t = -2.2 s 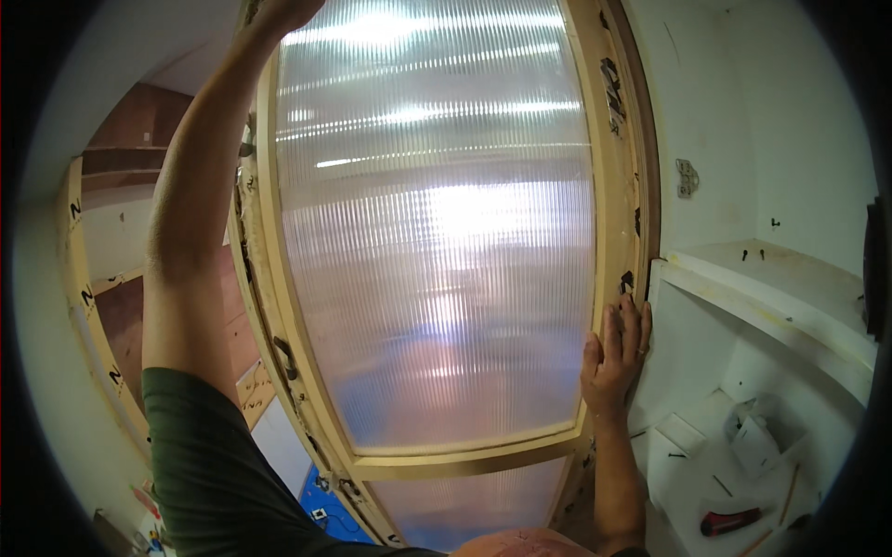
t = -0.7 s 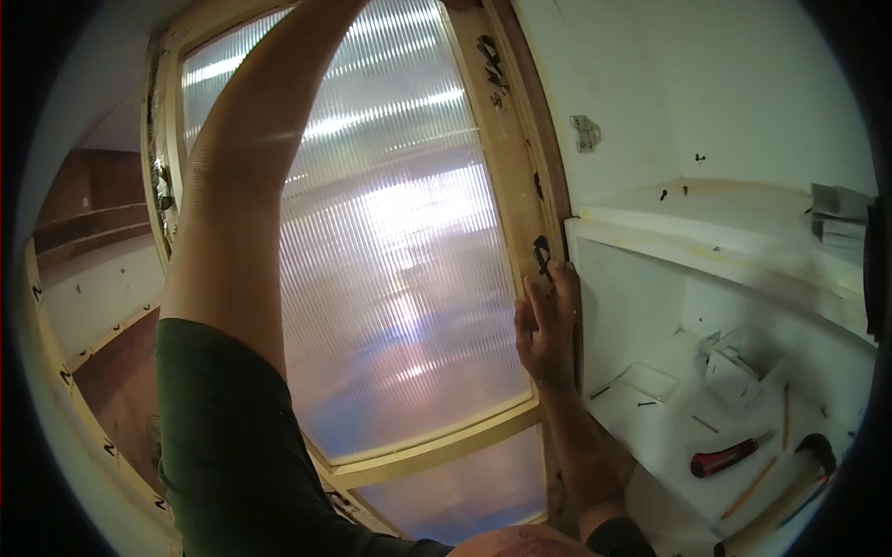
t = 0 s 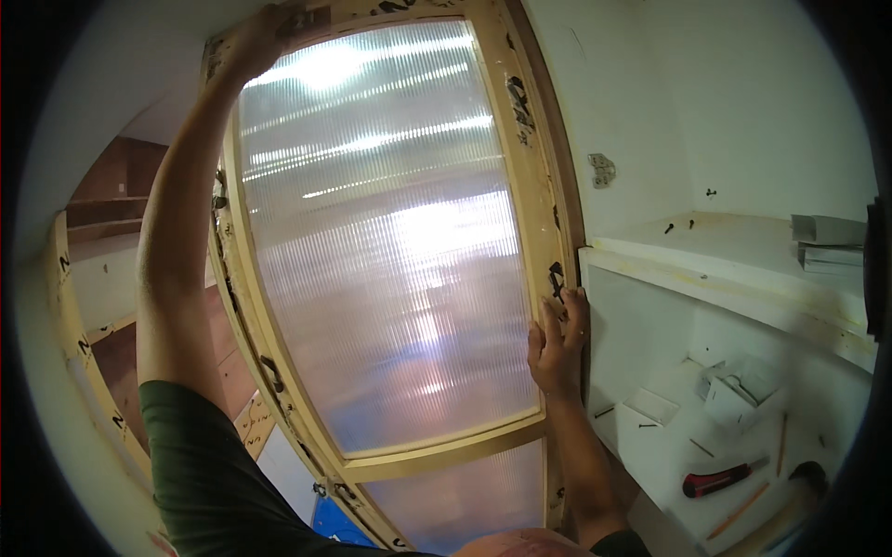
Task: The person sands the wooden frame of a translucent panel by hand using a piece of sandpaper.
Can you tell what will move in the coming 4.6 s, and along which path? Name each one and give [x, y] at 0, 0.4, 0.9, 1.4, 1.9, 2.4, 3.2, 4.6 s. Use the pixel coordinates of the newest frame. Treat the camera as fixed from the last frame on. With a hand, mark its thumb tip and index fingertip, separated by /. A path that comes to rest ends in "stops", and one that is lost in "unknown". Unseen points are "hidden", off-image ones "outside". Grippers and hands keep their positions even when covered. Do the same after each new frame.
brown sandpaper sanding block: [301, 21] [316, 27] hidden hidden hidden hidden [273, 39] hidden
left hand: [292, 28]/[295, 7] [310, 32]/[309, 15] [350, 9]/outside outside outside [463, 18]/[477, 8] [274, 49]/[280, 20] [436, 2]/outside

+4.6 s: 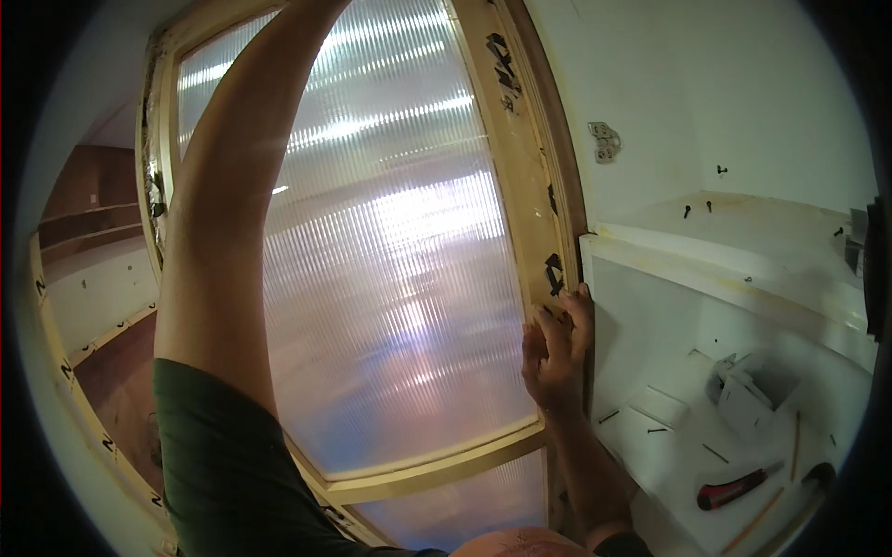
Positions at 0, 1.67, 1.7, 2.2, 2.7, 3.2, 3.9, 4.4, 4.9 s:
left hand: outside outside outside outside outside outside outside outside [470, 70]/[432, 48]

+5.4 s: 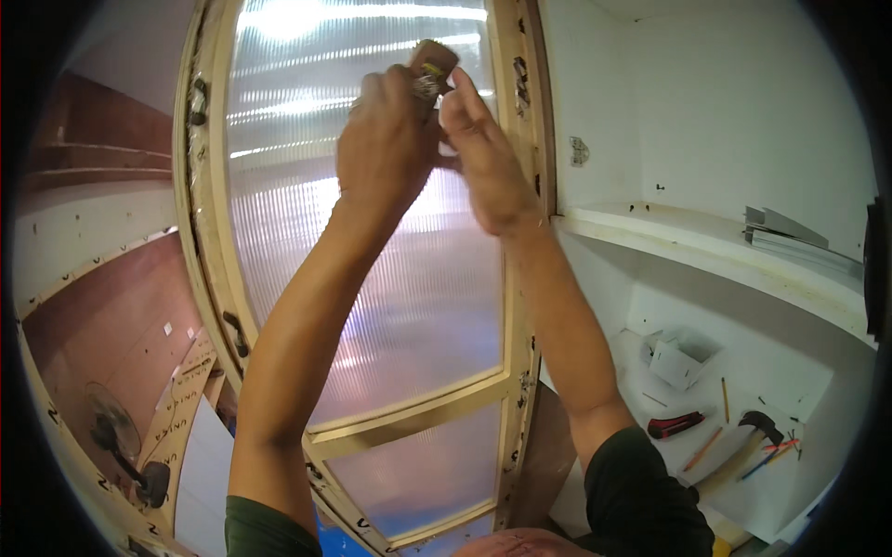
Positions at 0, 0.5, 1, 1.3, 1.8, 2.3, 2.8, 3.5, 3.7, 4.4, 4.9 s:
brown sandpaper sanding block: [429, 75] [500, 90] [520, 34] [516, 37] [508, 1] [515, 23] [522, 49] [512, 9] [515, 13] [528, 30] [539, 44]
left hand: [434, 114]/[409, 77] [481, 147]/[488, 88] [204, 205]/[182, 168] [220, 224]/[190, 183] [217, 248]/[186, 187] [213, 259]/[188, 191] [200, 226]/[176, 189] [196, 232]/[174, 195] [198, 235]/[175, 195] [205, 236]/[180, 193] [197, 236]/[173, 192]
right hand: [463, 90]/[457, 79] [505, 87]/[487, 85] [502, 40]/[529, 31] [499, 39]/[524, 28] outside outside [504, 53]/[528, 38] [500, 16]/[517, 11] [497, 5]/[516, 4] outside [521, 44]/[542, 37]

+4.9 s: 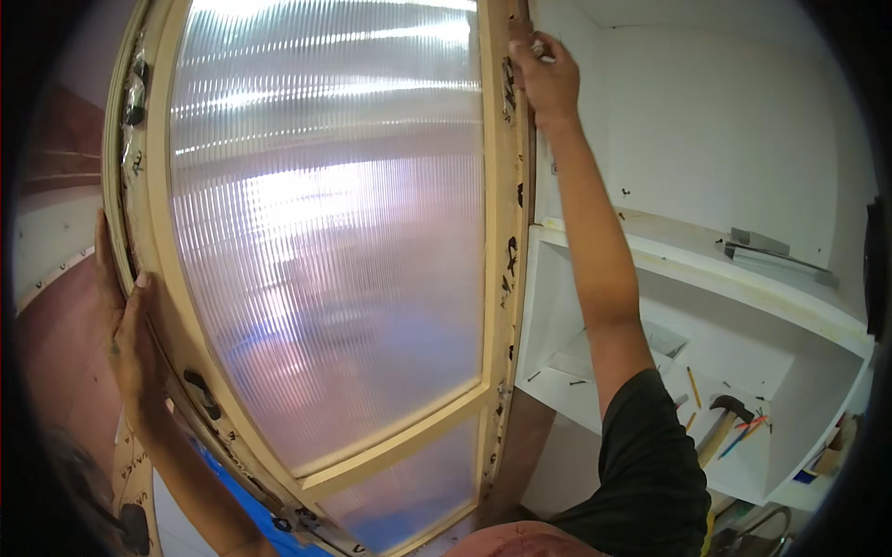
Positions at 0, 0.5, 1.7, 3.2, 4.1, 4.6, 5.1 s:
brown sandpaper sanding block: [530, 45] [318, 246] [93, 318] [111, 320] [107, 324] [99, 319] [80, 290]
left hand: [137, 276]/[104, 217] [322, 320]/[257, 224] [131, 329]/[112, 308] [150, 335]/[113, 305] [141, 331]/[113, 306] [126, 331]/[104, 304] [90, 309]/[87, 295]
right hand: [514, 44]/[532, 38] [298, 268]/[337, 160] [482, 27]/[486, 9] [486, 6]/outside [477, 18]/outside [475, 70]/[478, 47] [472, 103]/[474, 79]

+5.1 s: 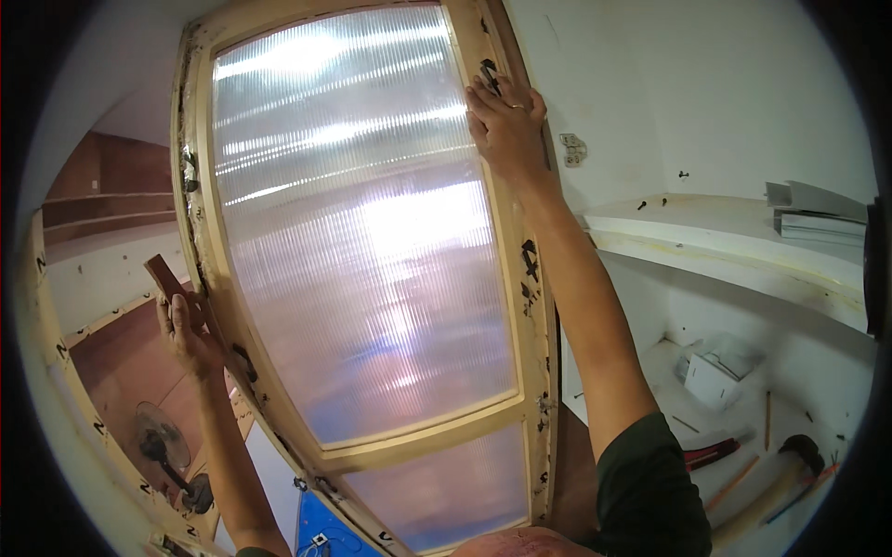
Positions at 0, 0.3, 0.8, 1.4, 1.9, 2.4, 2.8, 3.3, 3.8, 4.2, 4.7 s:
brown sandpaper sanding block: [170, 288] [174, 292] [176, 295] [184, 300] [194, 298] [189, 293] [192, 267] [209, 226] [226, 277] [224, 265] [206, 171]
left hand: [176, 299]/[176, 292] [172, 307]/[179, 292] [181, 316]/[177, 291] [195, 312]/[186, 294] [206, 310]/[198, 288] [201, 297]/[190, 284] [208, 265]/[178, 251] [232, 235]/[197, 209] [247, 286]/[212, 259] [245, 270]/[214, 244] [226, 182]/[200, 160]
right hand: [471, 113]/[469, 90] [450, 46]/[458, 20] [434, 13]/outside [294, 31]/[298, 2] [215, 82]/[212, 56] [222, 182]/[210, 145] [258, 295]/[238, 262] [480, 176]/[482, 141] [504, 189]/[503, 156] [515, 191]/[512, 158] [518, 191]/[514, 162]

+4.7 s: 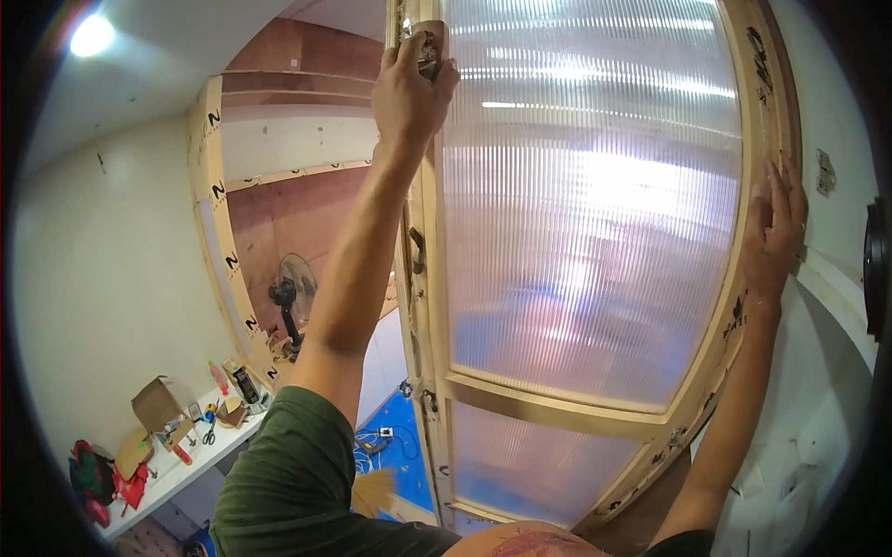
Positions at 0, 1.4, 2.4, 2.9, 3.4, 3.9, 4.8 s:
brown sandpaper sanding block: [428, 50] hidden [428, 12] [396, 8] [365, 5] [424, 1] hidden
left hand: [451, 66]/[421, 39] outside [447, 31]/[421, 4] outside [391, 4]/outside [442, 14]/outside outside
right hand: [765, 193]/[770, 157] [778, 211]/[777, 170] [781, 211]/[778, 175] [781, 216]/[777, 173] stops

